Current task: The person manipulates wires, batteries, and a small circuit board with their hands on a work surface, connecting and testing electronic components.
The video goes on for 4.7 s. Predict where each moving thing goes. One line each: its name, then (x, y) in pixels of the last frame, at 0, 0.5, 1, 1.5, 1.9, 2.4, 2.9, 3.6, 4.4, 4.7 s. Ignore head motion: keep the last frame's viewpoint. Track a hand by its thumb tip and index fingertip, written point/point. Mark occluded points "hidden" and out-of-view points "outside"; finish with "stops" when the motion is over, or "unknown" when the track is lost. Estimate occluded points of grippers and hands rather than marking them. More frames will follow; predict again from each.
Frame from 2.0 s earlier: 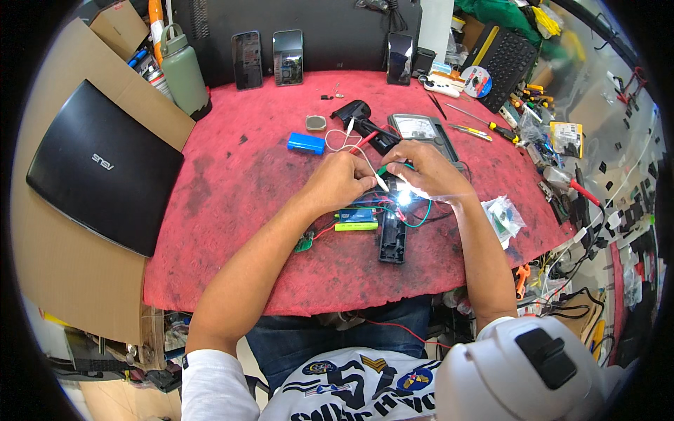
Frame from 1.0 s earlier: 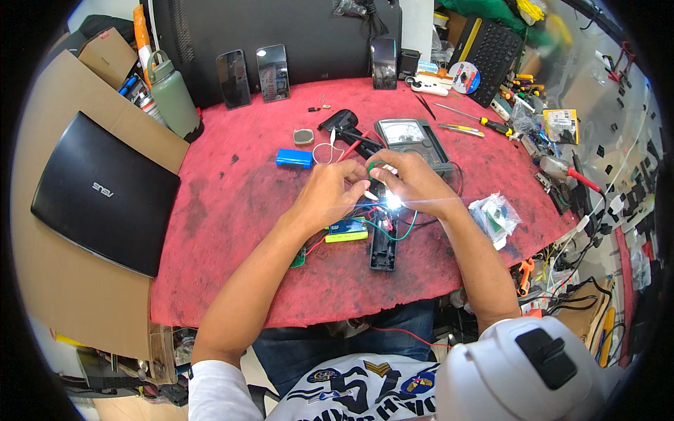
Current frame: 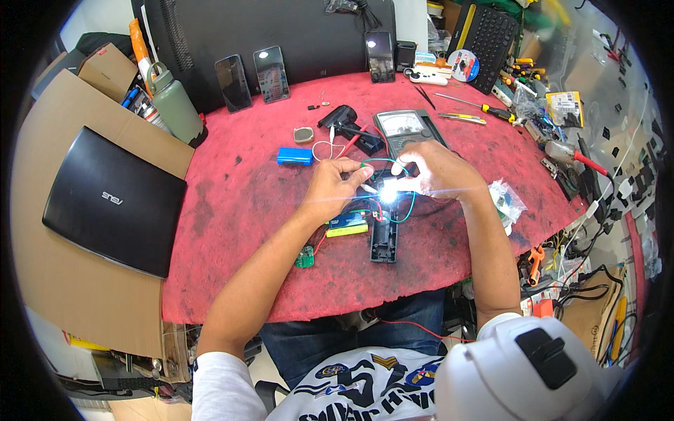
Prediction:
left hand: (370, 169)/(367, 179) (371, 172)/(367, 181) (369, 171)/(367, 176) (372, 173)/(369, 178) (370, 172)/(367, 180) (367, 169)/(362, 180) (360, 171)/(357, 180) (365, 172)/(361, 181) (358, 167)/(351, 175) (358, 167)/(353, 176)
right hand: (396, 187)/(400, 173) (400, 188)/(400, 174) (412, 192)/(405, 171) (415, 191)/(412, 172) (422, 173)/(416, 159) (424, 174)/(418, 172) (410, 164)/(404, 157) (404, 163)/(398, 161) (409, 182)/(399, 169) (408, 172)/(404, 158)

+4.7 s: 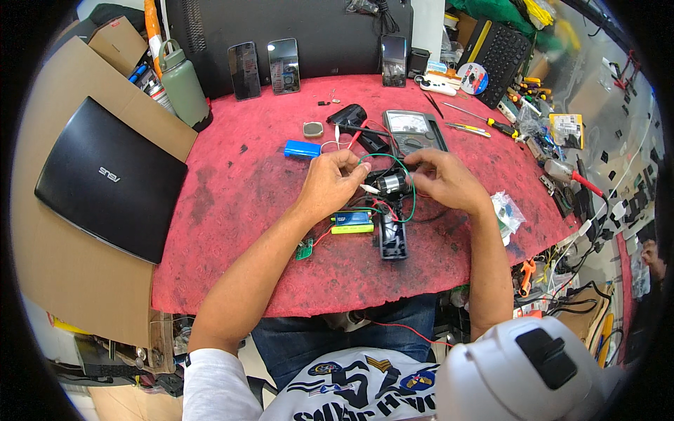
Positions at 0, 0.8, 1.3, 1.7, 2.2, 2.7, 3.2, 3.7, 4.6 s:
right hand: (415, 175)/(412, 162) (396, 217)/(399, 204) (394, 216)/(399, 203) (395, 215)/(399, 205) (393, 216)/(400, 205) (394, 219)/(400, 203) (394, 220)/(396, 204) stops

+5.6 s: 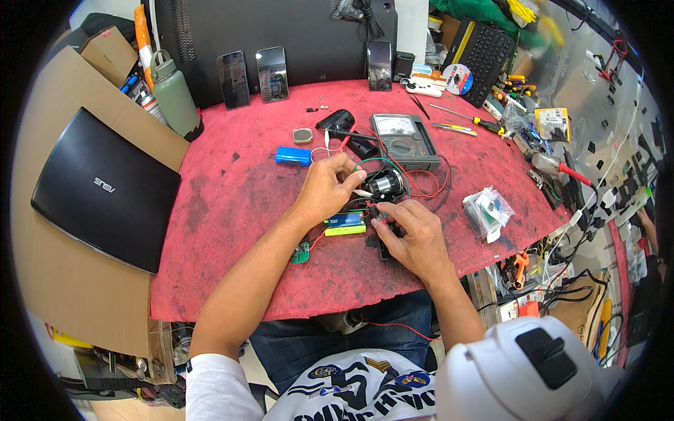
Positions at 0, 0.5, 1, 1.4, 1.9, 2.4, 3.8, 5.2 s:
silver and black drill motor: (384, 184) (384, 184) (384, 184) (384, 184) (384, 184) (384, 184) (387, 181) (367, 162)
green alligator clip lead: (395, 165) (396, 165) (380, 173) (372, 176) (376, 171) (383, 175) (386, 202) (386, 202)
left hand: (362, 175)/(355, 178) (364, 177)/(356, 180) (346, 180)/(337, 181) (351, 188)/(340, 185) (345, 189)/(340, 185) (345, 187)/(342, 181) (382, 222)/(365, 193) (375, 183)/(376, 169)
right hand: (380, 224)/(382, 207) (379, 223)/(383, 207) (377, 215)/(380, 202) (375, 212)/(377, 200) (384, 230)/(389, 207) (392, 354)/(390, 335) (392, 194)/(388, 176) (401, 178)/(412, 171)

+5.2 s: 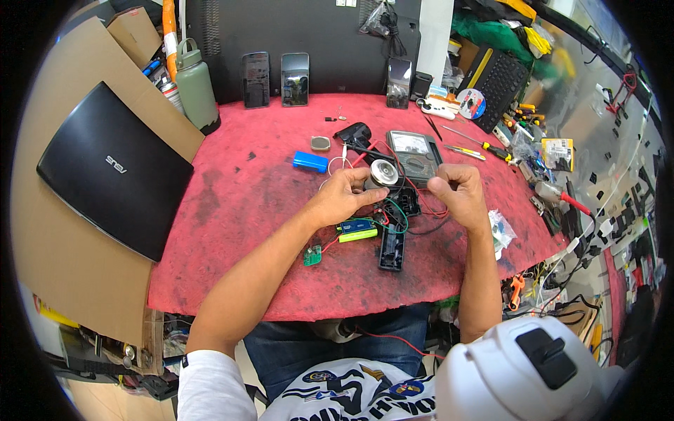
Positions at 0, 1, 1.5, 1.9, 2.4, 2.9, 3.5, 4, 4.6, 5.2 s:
silver and black drill motor: (381, 176) (386, 182) (383, 185) (394, 185) (393, 188) (397, 196) (398, 192) (400, 202) (398, 190) (396, 192)
white alligator clip lead: (340, 162) (340, 162) (340, 162) (340, 162) (340, 162) (340, 162) (340, 162) (329, 178) (330, 177) (336, 166)
left hand: (386, 197)/(388, 183) (391, 200)/(385, 195) (392, 198)/(387, 193) (398, 201)/(392, 193) (393, 205)/(390, 186) (394, 212)/(393, 189) (391, 212)/(389, 178) (387, 215)/(382, 181) (378, 193)/(379, 195) (369, 196)/(371, 195)
right hand: (413, 193)/(423, 188) (410, 207)/(415, 204) (404, 199)/(405, 175) (415, 197)/(398, 167) (413, 196)/(403, 172) (406, 206)/(402, 185) (404, 205)/(403, 183) (404, 192)/(404, 184) (402, 201)/(398, 177) (399, 203)/(396, 183)

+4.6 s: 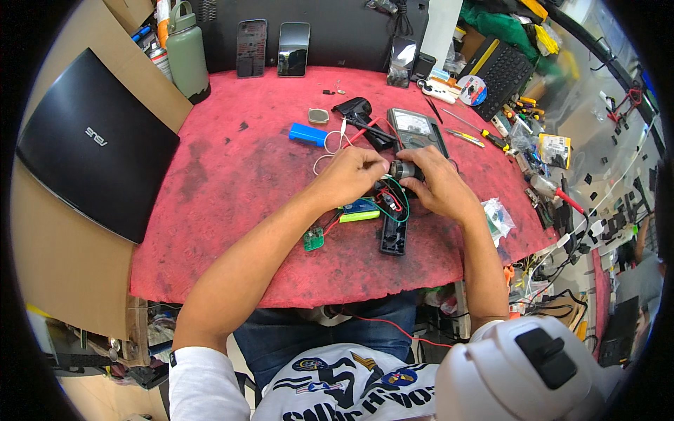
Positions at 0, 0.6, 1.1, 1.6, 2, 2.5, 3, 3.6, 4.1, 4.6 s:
white alligator clip lead: (331, 152) (338, 139) (337, 136) (342, 133) (331, 139) (338, 153) (337, 153) (334, 154) (337, 150) (319, 148)
green alligator clip lead: (401, 193) (401, 193) (401, 193) (401, 193) (401, 193) (401, 193) (350, 173) (339, 167) (329, 166) (348, 167)
left hand: (380, 171)/(381, 173) (371, 174)/(373, 172) (367, 176)/(373, 169) (341, 133)/(338, 134) (335, 132)/(331, 127) (337, 186)/(332, 178) (331, 165)/(326, 159) (325, 156)/(317, 150) (327, 153)/(318, 148) (310, 129)/(270, 107)
right hand: (406, 182)/(404, 156) (402, 184)/(401, 162) (400, 181)/(400, 162) (401, 186)/(401, 166) (402, 188)/(401, 166) (405, 188)/(404, 167) (403, 188)/(405, 167) (401, 184)/(402, 163) (345, 160)/(345, 155) (430, 293)/(411, 285)

